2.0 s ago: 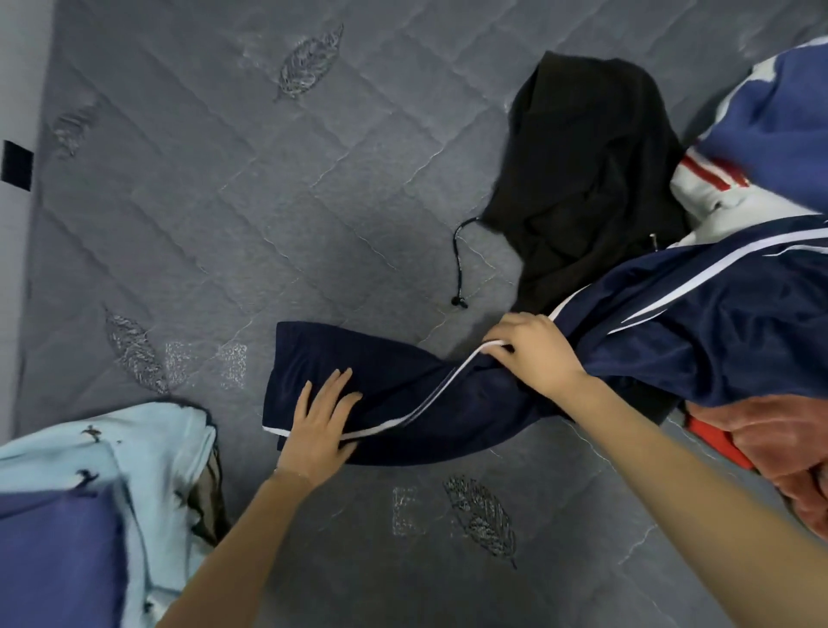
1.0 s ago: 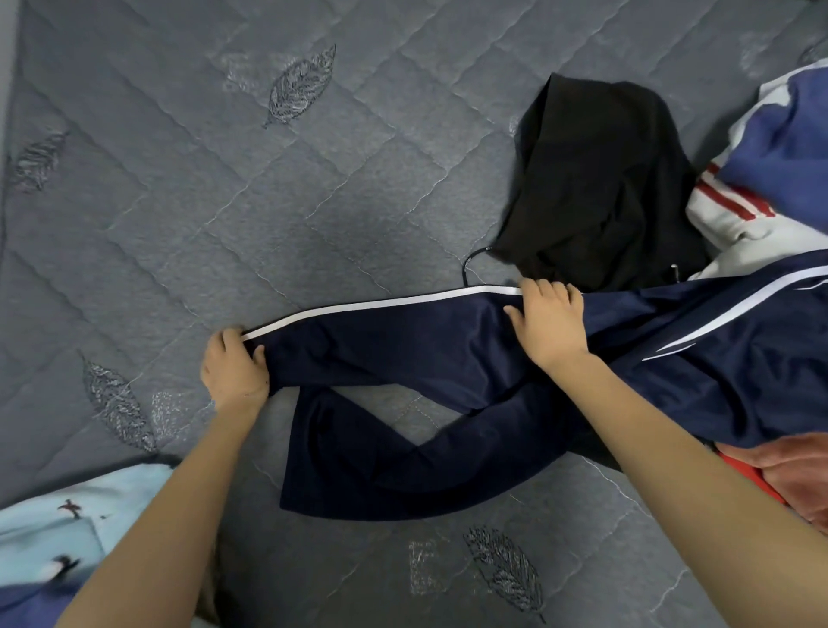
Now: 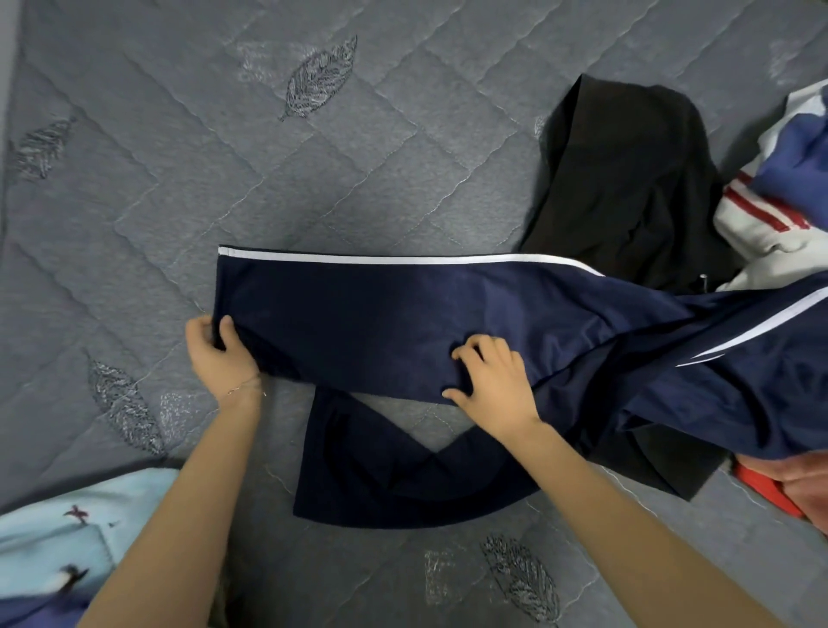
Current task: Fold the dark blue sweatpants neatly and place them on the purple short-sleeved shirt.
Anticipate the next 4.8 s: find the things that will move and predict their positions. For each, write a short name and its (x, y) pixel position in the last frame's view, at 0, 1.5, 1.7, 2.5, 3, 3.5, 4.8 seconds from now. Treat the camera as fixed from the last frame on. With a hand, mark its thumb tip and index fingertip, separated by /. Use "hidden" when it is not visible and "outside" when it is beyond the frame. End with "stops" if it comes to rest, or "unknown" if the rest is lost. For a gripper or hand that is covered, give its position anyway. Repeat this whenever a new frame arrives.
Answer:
dark blue sweatpants with white stripes: (595, 350) (640, 351) (576, 378) (561, 348) (630, 355) (703, 362) (686, 352)
left hand: (225, 319)/(228, 320) (315, 435)/(314, 423) (283, 368)/(266, 374) (272, 269)/(274, 274) (367, 345)/(346, 299) (430, 360)/(407, 310) (789, 406)/(817, 334)
right hand: (447, 405)/(459, 364) (553, 403)/(550, 391) (552, 313)/(559, 308) (564, 263)/(577, 271) (530, 331)/(527, 302) (597, 351)/(602, 315) outside

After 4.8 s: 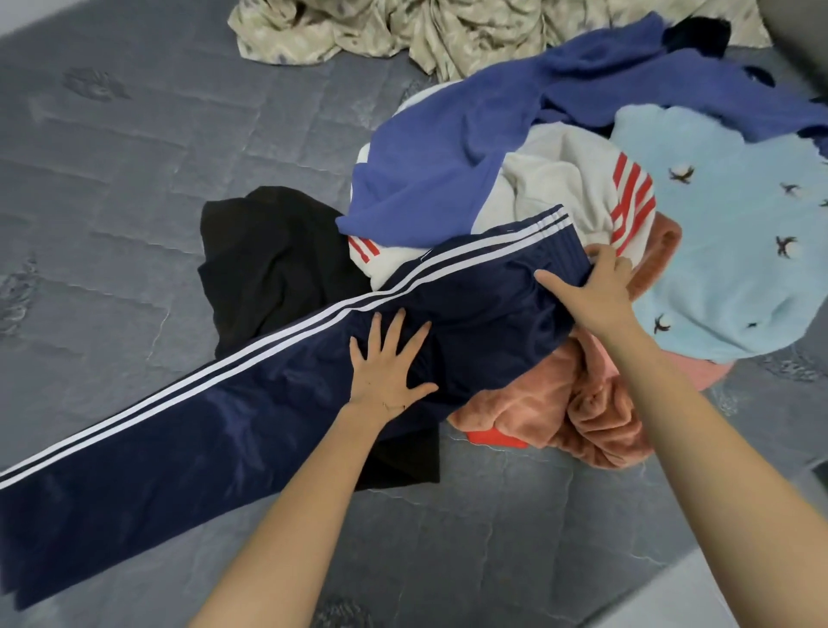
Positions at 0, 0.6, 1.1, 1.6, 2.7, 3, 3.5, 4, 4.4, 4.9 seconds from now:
dark blue sweatpants with white stripes: (310, 395) (206, 452) (164, 476) (129, 497) (121, 488) (136, 474) (117, 485) (145, 473) (139, 473) (110, 478)
left hand: (434, 382)/(425, 320) (266, 347)/(292, 324) (79, 473)/(74, 457) outside outside outside outside (286, 475)/(295, 450) (280, 481)/(286, 452) (151, 488)/(138, 464)
right hand: (536, 273)/(577, 253) (290, 370)/(301, 354) (221, 451)/(239, 403) (248, 418)/(232, 388) (142, 378)/(199, 380) (153, 369)/(185, 356) (178, 414)/(187, 374) (241, 355)/(246, 363) (244, 343)/(234, 356) (185, 408)/(191, 383)

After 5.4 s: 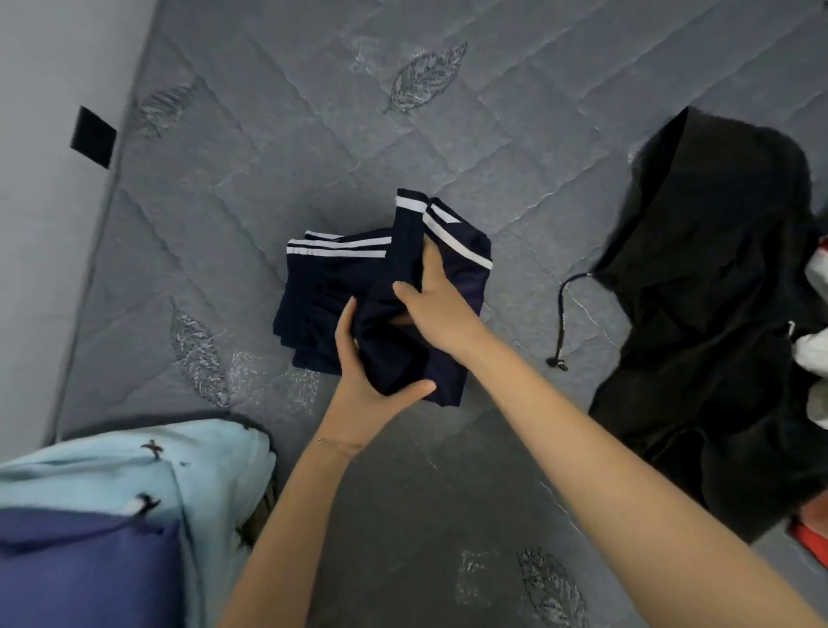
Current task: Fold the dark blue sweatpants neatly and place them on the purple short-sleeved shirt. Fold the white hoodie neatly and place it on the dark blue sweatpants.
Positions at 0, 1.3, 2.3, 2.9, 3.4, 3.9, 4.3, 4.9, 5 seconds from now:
dark blue sweatpants with white stripes: (382, 295) (365, 304) (421, 429) (367, 597) (57, 623) (132, 546) (111, 558) (62, 519) (62, 519)
left hand: (430, 379)/(368, 303) (350, 333)/(318, 298) (393, 425)/(379, 396) outside/(223, 614) outside outside outside outside outside
right hand: (396, 283)/(416, 228) (393, 280)/(421, 223) (443, 435)/(455, 412) outside outside (79, 604)/(140, 550) outside/(170, 555) outside outside

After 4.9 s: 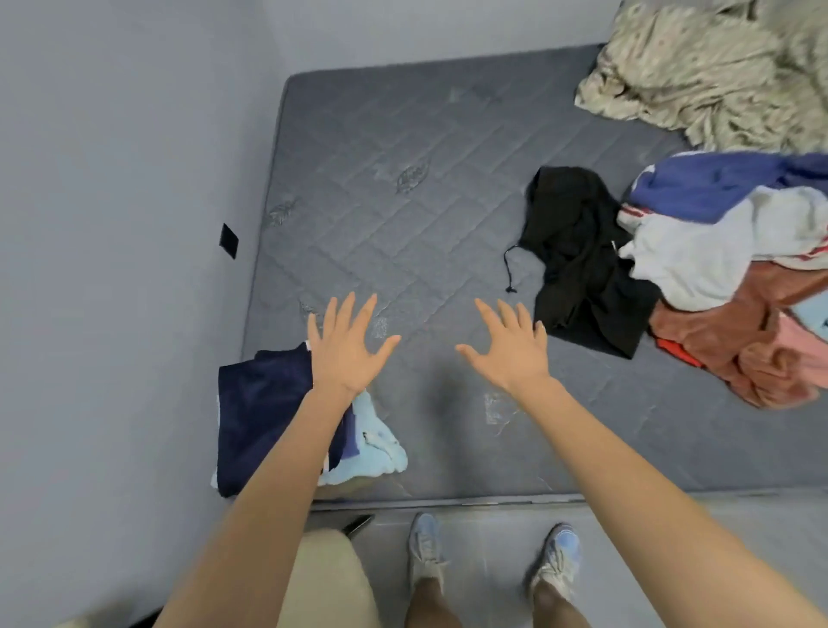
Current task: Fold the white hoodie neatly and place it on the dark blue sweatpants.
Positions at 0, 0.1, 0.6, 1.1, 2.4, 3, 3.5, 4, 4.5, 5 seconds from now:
white hoodie with red stripes: (712, 246) (712, 246) (712, 246) (712, 246) (692, 251) (736, 205) (695, 204) (715, 113) (605, 35) (450, 102)
left hand: (394, 333)/(370, 292) (454, 324)/(429, 282) (732, 312)/(692, 264) (804, 263)/(770, 219) (722, 239)/(712, 241) (822, 110)/(822, 131) outside/(770, 33) outside unknown
right hand: (460, 340)/(481, 295) (515, 339)/(537, 293) (804, 336)/outside outside (786, 235)/(790, 233) outside outside outside unknown

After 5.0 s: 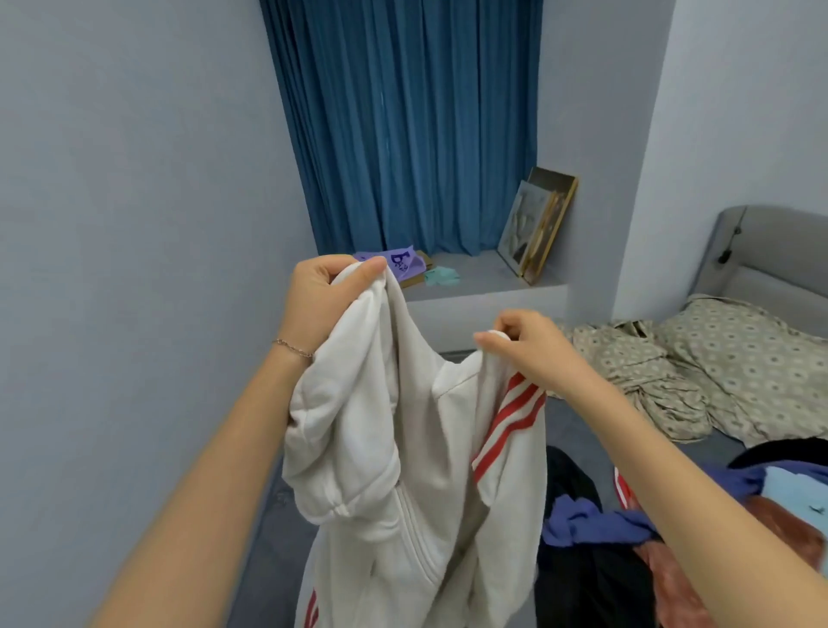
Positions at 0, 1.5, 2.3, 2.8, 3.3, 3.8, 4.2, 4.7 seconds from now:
white hoodie with red stripes: (420, 473) (521, 591) (551, 565) (551, 610) outside outside (501, 627) (514, 613)
left hand: (383, 258)/(347, 292) (486, 565)/(483, 590) (522, 535)/(511, 520) (499, 563)/(491, 550) (491, 595)/(486, 601) (471, 602)/(469, 592) (434, 575)/(443, 554) (429, 535)/(433, 524)
right hand: (472, 335)/(500, 349) (528, 456)/(523, 474) (597, 428)/(599, 448) (605, 511)/(614, 530) (590, 596)/(588, 552) (566, 572)/(571, 578) (575, 531)/(579, 542) (629, 483)/(633, 494)

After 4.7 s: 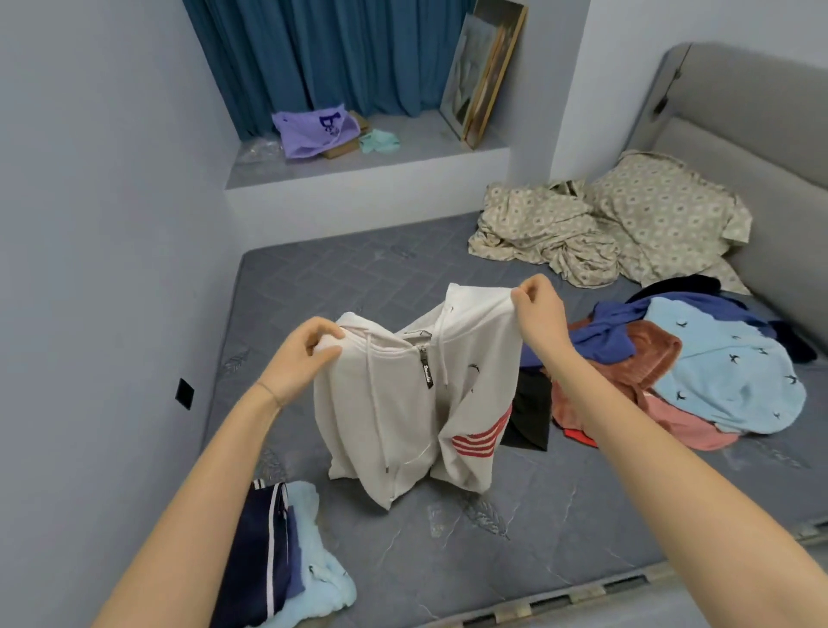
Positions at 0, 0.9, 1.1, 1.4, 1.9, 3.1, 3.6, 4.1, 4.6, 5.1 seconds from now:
white hoodie with red stripes: (417, 395) outside (638, 494) (462, 419) (432, 410) (422, 409) (421, 412) (418, 399) (418, 384) (417, 399)
left hand: (343, 349)/(345, 338) (468, 264)/(467, 293) (419, 282)/(409, 298) (388, 325)/(381, 336) (382, 351)/(380, 350) (378, 353)/(381, 363) (392, 353)/(398, 371) (390, 353)/(401, 357) (387, 331)/(381, 325) (389, 378)/(388, 364)
right hand: (520, 291)/(522, 299) (717, 232)/(736, 249) (600, 251)/(618, 259) (489, 307)/(494, 310) (460, 340)/(460, 340) (439, 364)/(434, 358) (437, 345)/(441, 364) (426, 342)/(429, 352) (430, 314)/(427, 320) (421, 355)/(422, 345)

